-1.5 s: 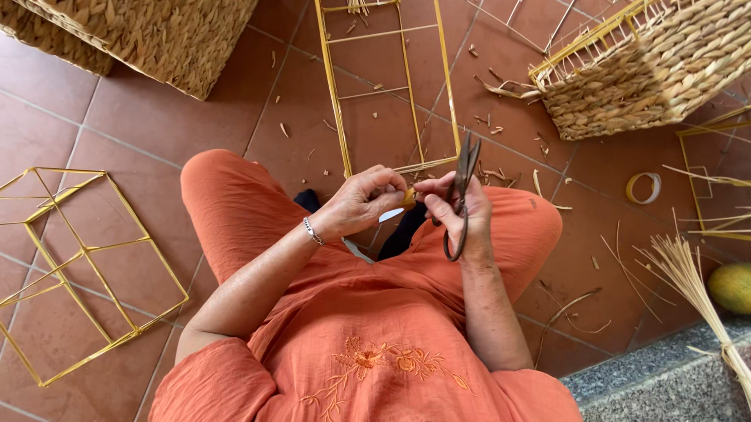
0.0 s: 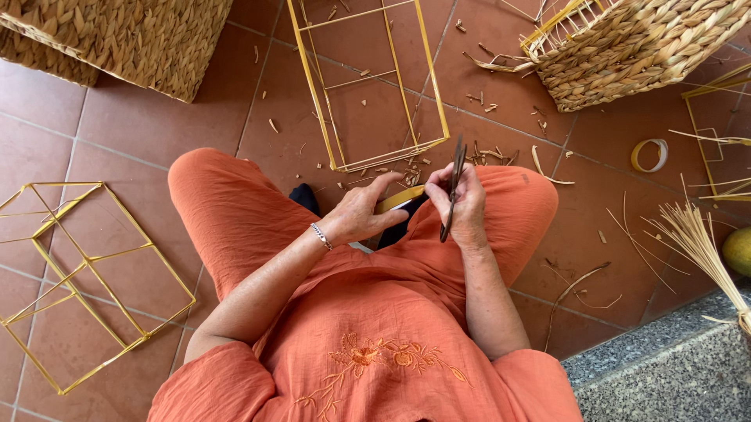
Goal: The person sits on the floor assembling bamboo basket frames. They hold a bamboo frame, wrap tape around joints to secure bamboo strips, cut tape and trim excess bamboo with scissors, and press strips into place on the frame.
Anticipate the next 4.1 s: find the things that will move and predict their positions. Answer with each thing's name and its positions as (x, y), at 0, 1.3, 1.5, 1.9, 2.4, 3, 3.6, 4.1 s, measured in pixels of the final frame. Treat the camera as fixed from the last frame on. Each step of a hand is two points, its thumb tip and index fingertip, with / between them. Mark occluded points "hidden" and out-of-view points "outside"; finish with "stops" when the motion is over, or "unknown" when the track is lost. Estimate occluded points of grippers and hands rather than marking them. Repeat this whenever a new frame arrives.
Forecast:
dark metal scissors: (453, 188) (466, 138) (467, 138) (471, 134) (475, 135) (480, 145) (454, 139) (474, 128)
large roll of yellow tape: (399, 203) (382, 172) (368, 175) (323, 181) (278, 188) (293, 179) (298, 181) (298, 185)
box-shaped basket frame partly wrapped in yellow tape: (364, 59) (362, 46) (364, 44) (364, 44) (365, 43) (370, 38) (373, 36) (365, 27)
left hand: (402, 216)/(401, 189) (391, 164)/(395, 164) (380, 169)/(383, 171) (345, 178)/(321, 183) (339, 164)/(319, 155) (347, 167)/(343, 166) (351, 167)/(346, 165) (346, 167)/(351, 159)
right hand: (429, 185)/(444, 175) (449, 129)/(462, 123) (450, 128)/(462, 121) (452, 125)/(465, 120) (454, 128)/(469, 123) (456, 131)/(472, 137) (454, 133)/(452, 130) (451, 127)/(464, 120)

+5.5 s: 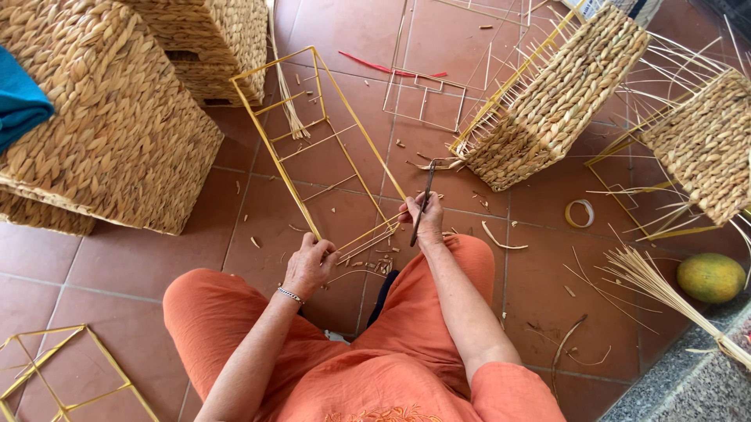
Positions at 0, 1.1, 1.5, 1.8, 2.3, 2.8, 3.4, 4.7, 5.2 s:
dark metal scissors: (424, 202) (417, 217) (414, 219) (402, 223) (401, 245) (379, 291) (360, 275) (439, 239) (415, 238)
box-shaped basket frame partly wrapped in yellow tape: (323, 152) (323, 151) (323, 151) (319, 152) (330, 158) (330, 158) (330, 158) (333, 159) (336, 166)
left hand: (336, 254)/(331, 253) (334, 258)/(336, 256) (337, 258)/(334, 257) (336, 258)/(332, 256) (332, 258)/(314, 234) (336, 256)/(323, 256) (332, 257)/(329, 257) (352, 267)/(349, 265) (296, 188)/(295, 190)
right hand: (405, 191)/(415, 193) (398, 211)/(414, 210) (397, 211)/(409, 213) (388, 214)/(393, 213) (379, 245)/(392, 231) (362, 295)/(369, 274) (350, 271)/(355, 283) (424, 232)/(428, 226) (400, 234)/(399, 230)

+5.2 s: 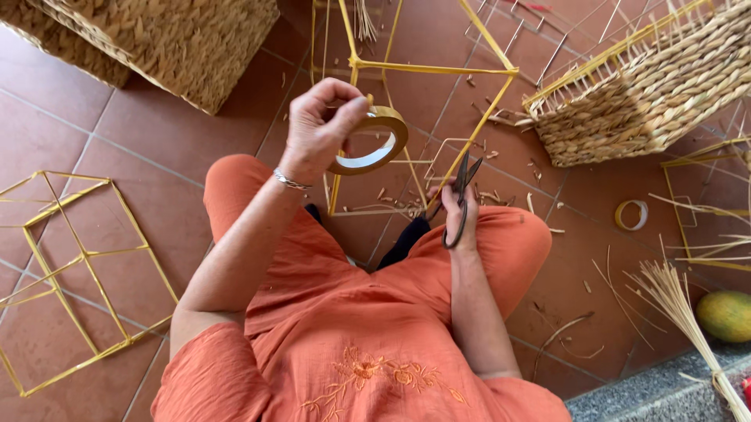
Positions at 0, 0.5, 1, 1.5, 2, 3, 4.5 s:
dark metal scissors: (460, 193) (501, 153) (516, 160) (446, 223) (491, 205) (502, 163) (521, 159)
large roll of yellow tape: (365, 140) (315, 56) (348, 214) (392, 226) (406, 209) (431, 183) (265, 176)
box-shaped basket frame partly wrapped in yellow tape: (411, 88) (381, 68) (395, 75) stops
left hand: (365, 102)/(361, 104) outside (351, 186)/(351, 187) (401, 226)/(406, 211) (395, 245)/(395, 223) (417, 197)/(424, 179) (329, 176)/(340, 162)
right hand: (446, 184)/(446, 180) (470, 155)/(488, 131) (508, 126)/(527, 118) (417, 221)/(432, 204) (455, 196)/(473, 192) (475, 151)/(493, 146) (479, 151)/(505, 142)

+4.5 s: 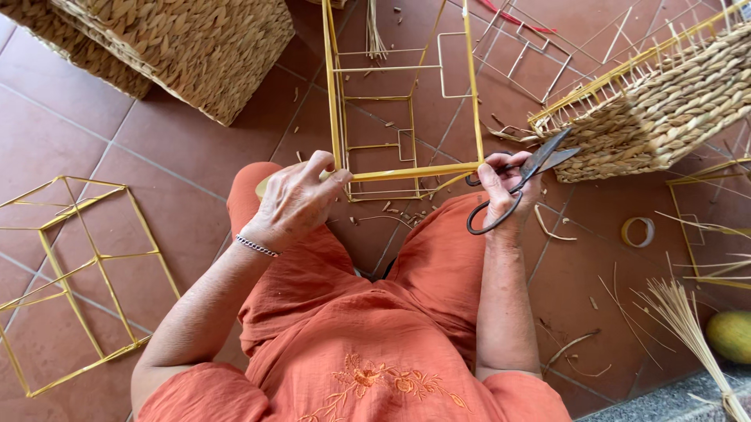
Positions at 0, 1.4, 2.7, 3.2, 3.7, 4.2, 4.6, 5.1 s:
dark metal scissors: (524, 176) (471, 174) (495, 162) (502, 155) (519, 145) (530, 145) (530, 141) (529, 131)
large roll of yellow tape: (275, 188) hidden hidden hidden hidden hidden hidden (325, 175)
box-shaped basket frame partly wrapped in yellow tape: (401, 88) (397, 93) (408, 92) (405, 88) (404, 82) (403, 74) (403, 73) (397, 67)
left hand: (336, 189)/(347, 176) (375, 192)/(370, 188) (371, 182)/(369, 177) (369, 176)/(367, 172) (373, 174)/(368, 171) (374, 173)/(369, 169) (374, 176)/(371, 170) (388, 169)/(379, 169)
right hand: (483, 167)/(509, 159) (472, 169)/(463, 161) (490, 154)/(492, 143) (482, 156)/(492, 139) (496, 146)/(498, 133) (497, 143)/(515, 127) (503, 136)/(516, 131) (507, 116)/(519, 118)

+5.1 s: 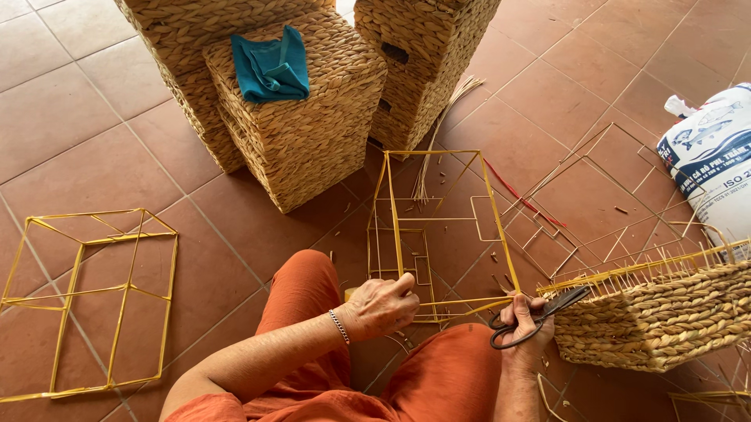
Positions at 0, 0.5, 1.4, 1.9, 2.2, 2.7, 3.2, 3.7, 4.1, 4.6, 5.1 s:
dark metal scissors: (539, 315) (524, 336) (467, 322) (459, 322) (457, 322) (456, 328) (438, 385) (418, 387) (412, 380) (420, 388) (413, 373)
large roll of yellow tape: (356, 295) hidden hidden hidden hidden hidden (371, 329) (371, 344) (371, 356) (371, 373) (367, 378)
box-shaped basket frame partly wrapped in yellow tape: (442, 234) (437, 232) (436, 231) (433, 233) (432, 233) (430, 232) (434, 240) (433, 244) stops
left hand: (410, 309)/(403, 306) (414, 305)/(408, 301) (421, 314)/(416, 307) (423, 319)/(416, 310) (410, 323)/(423, 304) (409, 325)/(414, 305) (395, 327)/(393, 310) (392, 334)/(385, 326) (387, 340)/(384, 333) (381, 352)/(378, 346) (378, 369)/(382, 355)
right hand: (521, 296)/(531, 302) (514, 311)/(520, 317) (451, 299)/(456, 302) (437, 302)/(447, 307) (436, 303)/(442, 308) (437, 307)/(441, 308) (419, 386)/(428, 357) (420, 398)/(405, 369) (410, 380)/(399, 357) (402, 396)/(409, 364) (391, 367)/(401, 350)

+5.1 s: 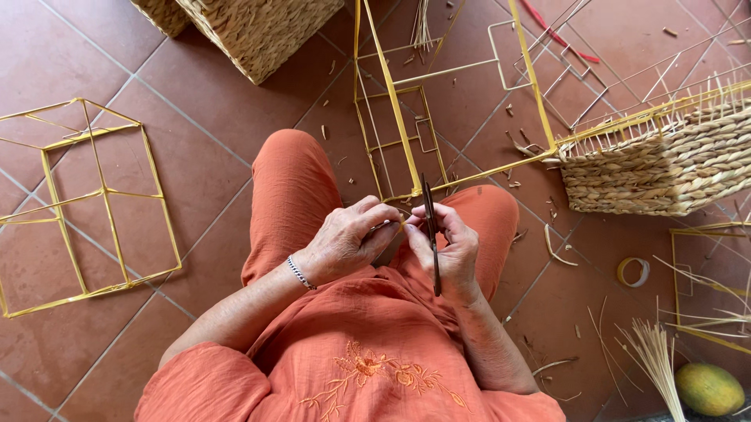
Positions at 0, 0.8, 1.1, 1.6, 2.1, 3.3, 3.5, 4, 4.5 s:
dark metal scissors: (432, 230) (505, 86) (535, 49) (527, 36) (520, 42) (501, 43) (486, 56) (494, 52) (508, 47)
large roll of yellow tape: (385, 239) (340, 148) (354, 110) hidden hidden (356, 136) (357, 138) (362, 139) (363, 141)
left hand: (395, 230)/(398, 216) (345, 141)/(348, 139) (369, 83)/(357, 95) (396, 90)/(364, 77) (386, 84)/(369, 77) (395, 86)/(391, 90) (396, 85)/(393, 90) (401, 87)/(393, 88) (404, 86)/(391, 92)
right hand: (408, 227)/(418, 209) (469, 96)/(490, 75) (502, 62)/(523, 38) (510, 53)/(529, 29) (498, 61)/(518, 39) (501, 48)/(510, 29) (486, 65)/(491, 37) (490, 61)/(492, 38) (497, 57)/(511, 42)

